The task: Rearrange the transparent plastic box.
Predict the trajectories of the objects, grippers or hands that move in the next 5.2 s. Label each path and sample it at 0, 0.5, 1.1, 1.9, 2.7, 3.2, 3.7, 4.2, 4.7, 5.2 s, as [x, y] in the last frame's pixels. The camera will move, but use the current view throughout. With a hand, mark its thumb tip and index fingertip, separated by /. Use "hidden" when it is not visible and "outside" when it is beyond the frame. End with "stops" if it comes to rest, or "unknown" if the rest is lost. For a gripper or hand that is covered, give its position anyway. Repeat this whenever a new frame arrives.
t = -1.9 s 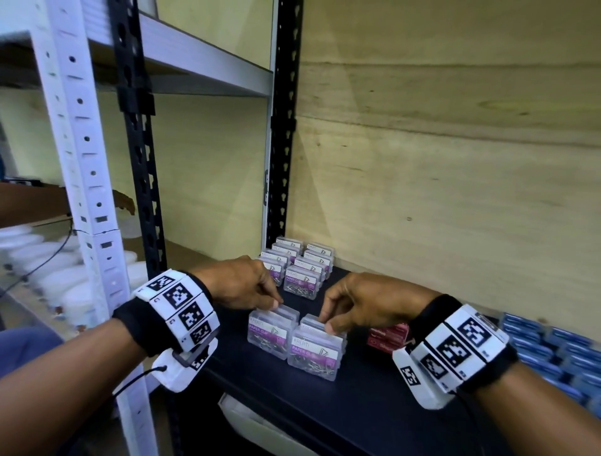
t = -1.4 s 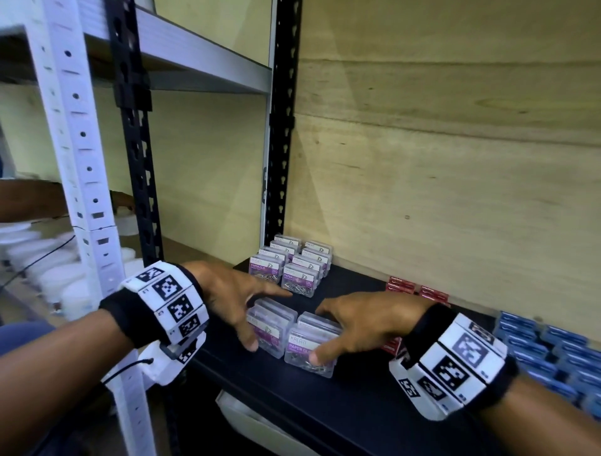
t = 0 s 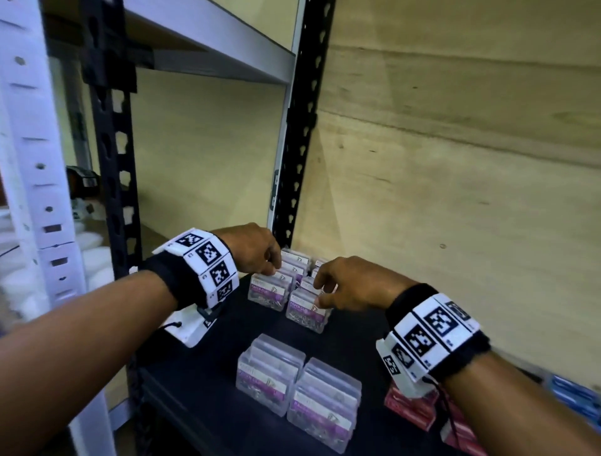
clear paper clip box: [269, 291] [272, 302] [281, 333] [287, 336] stops
clear paper clip box: [308, 311] [309, 319] [327, 351] [335, 360] [332, 357] [337, 361] stops
clear paper clip box: [281, 277] [281, 277] [281, 277] [281, 277] [281, 277] [279, 284] [278, 282] [281, 287] [286, 306] [291, 323]
clear paper clip box: [311, 286] [311, 286] [311, 286] [311, 286] [311, 286] [317, 299] [316, 299] [316, 300] [324, 322] [334, 341]
left hand: [277, 271]/[280, 267] [275, 289]/[283, 286] [286, 321]/[295, 322] [240, 402]/[294, 323] [258, 400]/[301, 313] [285, 266]/[288, 261] [282, 266]/[286, 267] [286, 274]/[290, 273] [293, 293]/[297, 291] [296, 312]/[303, 312]
right hand: [313, 302]/[314, 286] [318, 316]/[313, 305] [336, 358]/[330, 346] [334, 432]/[322, 344] [311, 424]/[322, 348] [336, 303]/[334, 286] [323, 289]/[321, 283] [326, 295]/[320, 286] [334, 319]/[327, 310] [348, 345]/[337, 334]

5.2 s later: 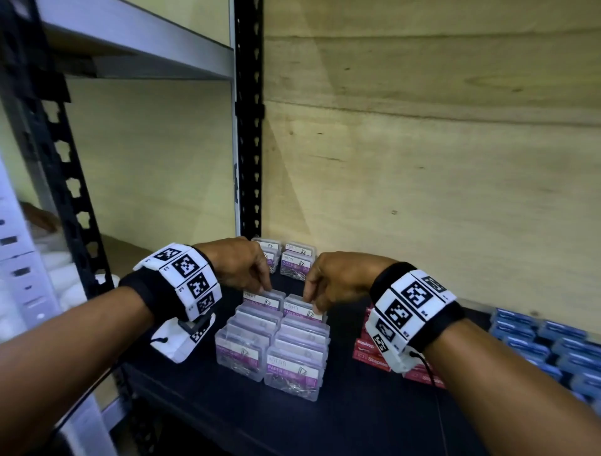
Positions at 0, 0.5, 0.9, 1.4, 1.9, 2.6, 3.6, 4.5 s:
clear paper clip box: [269, 260] [269, 260] [269, 260] [269, 260] [262, 260] [269, 270] [283, 296] [282, 296]
clear paper clip box: [296, 267] [296, 267] [296, 267] [296, 267] [297, 269] [302, 279] [320, 305] [318, 305]
left hand: [266, 290]/[273, 289] [266, 298]/[274, 299] [266, 301]/[275, 301] [272, 264]/[275, 265] [266, 241]/[262, 244] [274, 254]/[267, 256] [278, 289]/[277, 292] [278, 288]/[274, 292]
right hand: [314, 310]/[305, 303] [319, 319]/[310, 313] [320, 320]/[310, 314] [309, 292]/[309, 292] [295, 253]/[295, 246] [303, 268]/[301, 264] [324, 307]/[318, 301] [321, 310]/[316, 302]

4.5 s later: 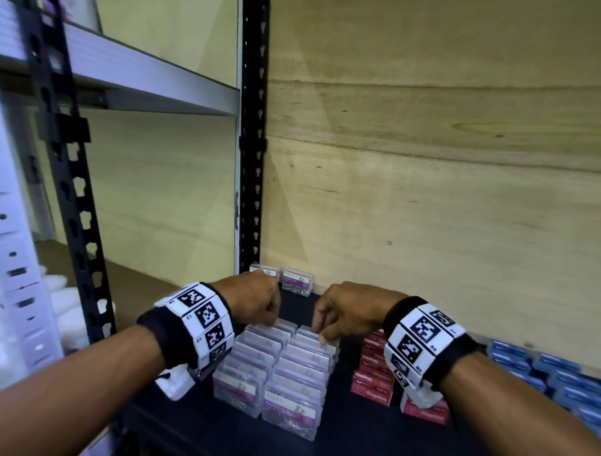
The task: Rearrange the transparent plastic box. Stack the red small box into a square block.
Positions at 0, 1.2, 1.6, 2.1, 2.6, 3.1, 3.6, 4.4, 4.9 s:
clear paper clip box: [265, 273] [264, 274] [265, 276] [266, 279] [278, 299] [284, 314] [288, 315] hidden hidden
clear paper clip box: [297, 282] [296, 282] [296, 285] [299, 291] [312, 311] [319, 326] [320, 325] [325, 329] [325, 329]
left hand: [277, 318]/[273, 321] [267, 265]/[270, 261] [269, 265]/[272, 264] [267, 269]/[274, 267] [278, 287]/[287, 289] [282, 303]/[294, 306] [282, 308]/[293, 314] [338, 327]/[334, 318] [364, 376]/[371, 368]
right hand: [319, 341]/[314, 333] [305, 281]/[303, 270] [304, 276]/[299, 270] [304, 277]/[299, 271] [318, 304]/[309, 294] [328, 323]/[315, 315] [331, 326]/[316, 321] [383, 345]/[381, 341] [448, 408]/[442, 395]

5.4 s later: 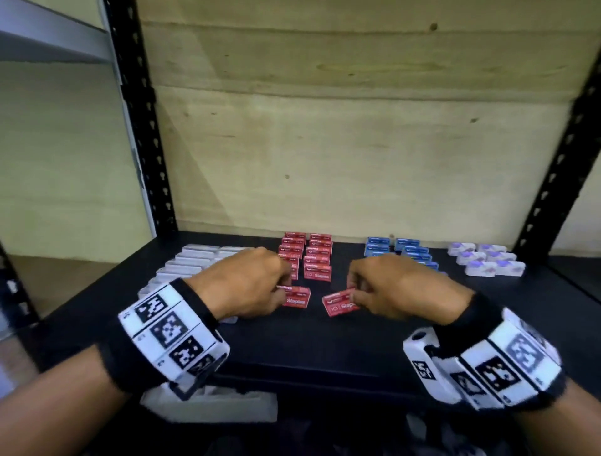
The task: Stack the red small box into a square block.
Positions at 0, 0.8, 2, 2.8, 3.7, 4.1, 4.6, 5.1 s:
red staples box: [295, 297] [305, 324] stops
red staples box: [340, 302] [344, 326] [341, 327] stops
red staples box: [290, 271] [290, 271] [290, 271] [290, 271] [285, 274] [291, 283] [294, 312] [298, 312]
red staples box: [317, 273] [317, 273] [317, 273] [317, 273] [317, 273] [327, 282] [350, 315] [347, 315]
left hand: [287, 292]/[282, 287] [293, 322]/[302, 311] [292, 323]/[300, 311] [292, 249]/[291, 244] [289, 249]/[286, 248] [285, 272]/[286, 271] [282, 312]/[287, 305] [297, 337]/[305, 314]
right hand: [349, 293]/[352, 294] [355, 328]/[353, 325] [351, 328]/[348, 325] [339, 270]/[338, 262] [335, 268]/[330, 269] [344, 279]/[341, 281] [361, 316]/[359, 313] [347, 345]/[341, 319]

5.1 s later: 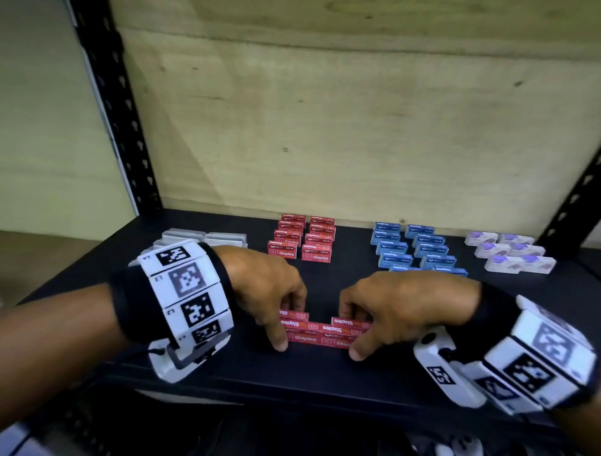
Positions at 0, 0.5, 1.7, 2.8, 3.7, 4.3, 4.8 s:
red staples box: [300, 334] [295, 318] stops
red staples box: [339, 338] [328, 320] [333, 323] stops
red staples box: [293, 317] [297, 303] stops
red staples box: [349, 323] [330, 305] stops
red staples box: [282, 249] [282, 249] [285, 249] [287, 295] [295, 294] stops
red staples box: [316, 254] [316, 254] [316, 253] [343, 302] [333, 299] stops
left hand: [289, 350]/[301, 318] [297, 325]/[302, 305] [277, 245]/[283, 241] [271, 293]/[289, 294] [281, 295]/[297, 299] [284, 228]/[284, 223] unknown
right hand: [348, 362]/[342, 326] [326, 331]/[326, 310] [332, 254]/[330, 253] [364, 309]/[349, 305] [350, 309]/[336, 305] [333, 240]/[333, 234] [329, 242]/[328, 242]

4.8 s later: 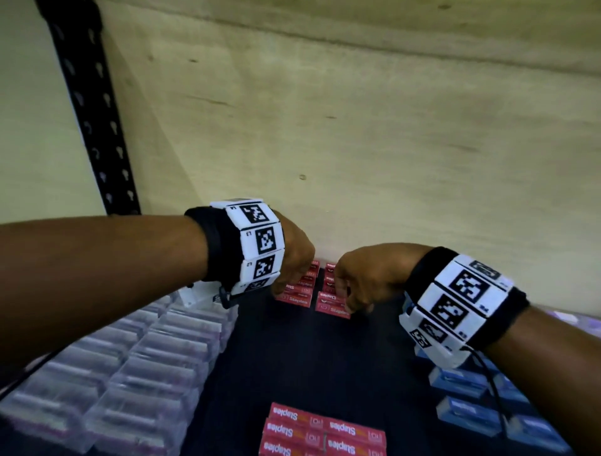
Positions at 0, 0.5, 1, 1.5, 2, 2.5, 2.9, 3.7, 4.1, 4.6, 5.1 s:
red staples box: [291, 448] [291, 448] [291, 448] [291, 448] [291, 448] [293, 441] [294, 438] stops
red staples box: [294, 433] [294, 433] [294, 433] [294, 433] [294, 433] [297, 427] [298, 425] [297, 418] stops
red staples box: [295, 309] [294, 324] [290, 387] [287, 397] [299, 403] stops
red staples box: [333, 306] [337, 330] [362, 403] [371, 423] [358, 419] stops
red staples box: [305, 280] [305, 280] [305, 280] [305, 280] [305, 280] [305, 280] [305, 280] [305, 280] [305, 280] [301, 278] [296, 341]
red staples box: [330, 286] [330, 286] [330, 286] [330, 286] [330, 286] [330, 286] [330, 286] [330, 286] [330, 286] [340, 290] [354, 353]
right hand: [348, 307]/[347, 306] [349, 333]/[347, 325] [376, 417]/[369, 395] [400, 440]/[374, 421] [384, 444]/[359, 420] outside/[370, 441] outside/[357, 435] [360, 425]/[355, 373] [355, 292]/[357, 281] [359, 289]/[356, 290] [372, 356]/[369, 346]

